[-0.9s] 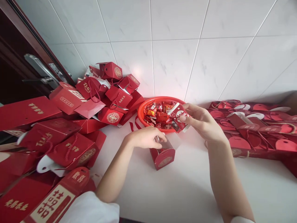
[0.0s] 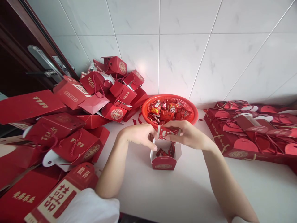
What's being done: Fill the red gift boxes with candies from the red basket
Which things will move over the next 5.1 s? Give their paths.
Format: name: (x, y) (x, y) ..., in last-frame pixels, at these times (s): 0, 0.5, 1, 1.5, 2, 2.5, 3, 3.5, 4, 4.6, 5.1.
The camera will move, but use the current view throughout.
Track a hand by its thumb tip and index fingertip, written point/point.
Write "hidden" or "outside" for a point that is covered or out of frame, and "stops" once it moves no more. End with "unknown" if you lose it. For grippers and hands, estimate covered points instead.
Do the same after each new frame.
red gift box with round gold emblem: (164, 155) (163, 158) (176, 155) (188, 154) (187, 154) (187, 153) (188, 147) (197, 153) outside (294, 174) (294, 174)
red gift box with cream double-happiness panel: (63, 197) (63, 197) (63, 197) (63, 197) (63, 197) (63, 197) (63, 197) (63, 197) (63, 197) (63, 197) (65, 214)
handful of wrapped candies: (166, 133) (163, 154) (163, 154) hidden hidden hidden hidden hidden hidden hidden hidden
left hand: (156, 150)/(156, 145) (155, 149)/(157, 144) (165, 140)/(171, 138) (194, 152)/(188, 140) (187, 153)/(179, 146) (187, 152)/(182, 145) (188, 145)/(182, 142) (198, 154)/(192, 152) (205, 201)/(208, 193) (188, 191)/(192, 181) (78, 187)/(68, 171)
right hand: (166, 137)/(162, 134) (170, 147)/(161, 142) (190, 155)/(182, 144) (192, 147)/(194, 133) (194, 147)/(192, 143) (192, 153)/(193, 141) (186, 152)/(189, 139) (194, 160)/(195, 146) outside (293, 163)/outside (217, 153)/(217, 142)

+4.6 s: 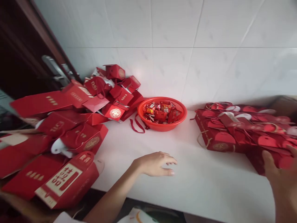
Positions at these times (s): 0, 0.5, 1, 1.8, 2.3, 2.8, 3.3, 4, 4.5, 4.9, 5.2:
red gift box with cream double-happiness panel: (69, 180) (73, 179) (88, 180) (164, 140) (161, 142) (158, 142) (156, 144) (155, 146) (156, 142) (157, 140) (157, 140)
left hand: (173, 174)/(178, 167) (80, 170)/(71, 159) (100, 174)/(95, 155) (162, 145)/(159, 124) (151, 138)/(156, 139) (152, 138)/(155, 137) (150, 134)/(153, 134) (143, 148)/(144, 135) (148, 140)/(146, 132) (149, 131)/(149, 126) (160, 120)/(160, 120)
right hand: (259, 149)/(284, 141) (197, 142)/(198, 133) (191, 147)/(190, 139) (173, 140)/(172, 130) (165, 137)/(161, 136) (165, 143)/(161, 144) (159, 158)/(158, 147) (162, 164)/(158, 143) (163, 158)/(159, 140) (167, 143)/(164, 133) (169, 107)/(169, 110)

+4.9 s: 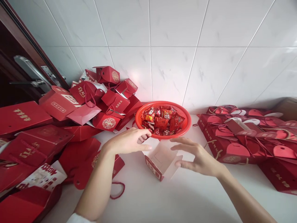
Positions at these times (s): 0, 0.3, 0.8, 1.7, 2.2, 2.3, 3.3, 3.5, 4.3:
handful of wrapped candies: hidden hidden (169, 114) (170, 115) (170, 115) (171, 115) (173, 116) (177, 113) (173, 116)
left hand: (152, 149)/(150, 140) (162, 130)/(162, 130) (158, 139)/(158, 137) (163, 136)/(167, 131) (164, 136)/(165, 134) (166, 131)/(165, 129) unknown
right hand: (175, 165)/(170, 150) (174, 117)/(173, 119) (169, 117)/(169, 120) (169, 118)/(169, 120) (169, 118)/(169, 120) (170, 117)/(170, 119) (169, 116)/(173, 116) (173, 112)/(179, 114) (168, 120)/(170, 116)

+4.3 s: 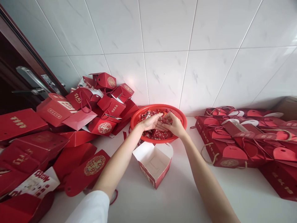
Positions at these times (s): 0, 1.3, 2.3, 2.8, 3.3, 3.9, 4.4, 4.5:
handful of wrapped candies: (167, 119) (174, 116) stops
left hand: (165, 113)/(169, 120) (158, 143)/(160, 136) (157, 143)/(158, 140) (162, 136)/(161, 136) (166, 123)/(160, 123) (161, 119)/(162, 115) stops
right hand: (162, 123)/(165, 119) (173, 114)/(176, 111) (174, 114)/(175, 112) (174, 113)/(176, 112) (174, 113)/(175, 112) (174, 113)/(174, 112) stops

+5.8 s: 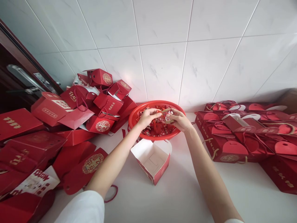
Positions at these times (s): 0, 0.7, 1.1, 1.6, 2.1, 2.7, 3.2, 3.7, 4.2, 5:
left hand: (163, 114)/(163, 112) (156, 125)/(158, 123) (155, 116)/(155, 117) (165, 130)/(167, 128) (157, 128)/(166, 126) (155, 121)/(160, 118) (164, 138)/(162, 135) (163, 144)/(164, 139) (165, 127)/(170, 125) (162, 116)/(165, 113)
right hand: (166, 115)/(165, 111) (170, 110)/(172, 110) stops

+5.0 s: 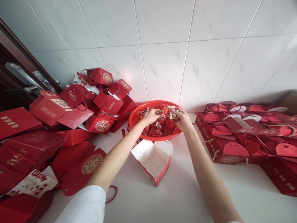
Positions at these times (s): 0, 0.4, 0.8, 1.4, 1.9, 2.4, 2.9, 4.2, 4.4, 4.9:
red gift box with cream double-happiness panel: (153, 162) (153, 162) (153, 162) (153, 165) (153, 165) (161, 171) (172, 179) (167, 182) (168, 182) (173, 176)
handful of wrapped candies: (174, 114) (169, 114) (154, 136) (143, 171) (143, 171) (143, 171) (143, 171) hidden hidden hidden
left hand: (162, 117)/(165, 113) (159, 110)/(158, 107) (146, 131)/(148, 128) (141, 170)/(148, 150) (140, 172)/(148, 150) unknown
right hand: (171, 110)/(173, 110) (166, 112)/(167, 109) (155, 141)/(154, 140) (152, 150)/(149, 148) (154, 149)/(147, 146) (170, 160)/(163, 152) (195, 176)/(190, 168) (181, 175)/(175, 164) (178, 179)/(172, 171) (171, 188)/(175, 157)

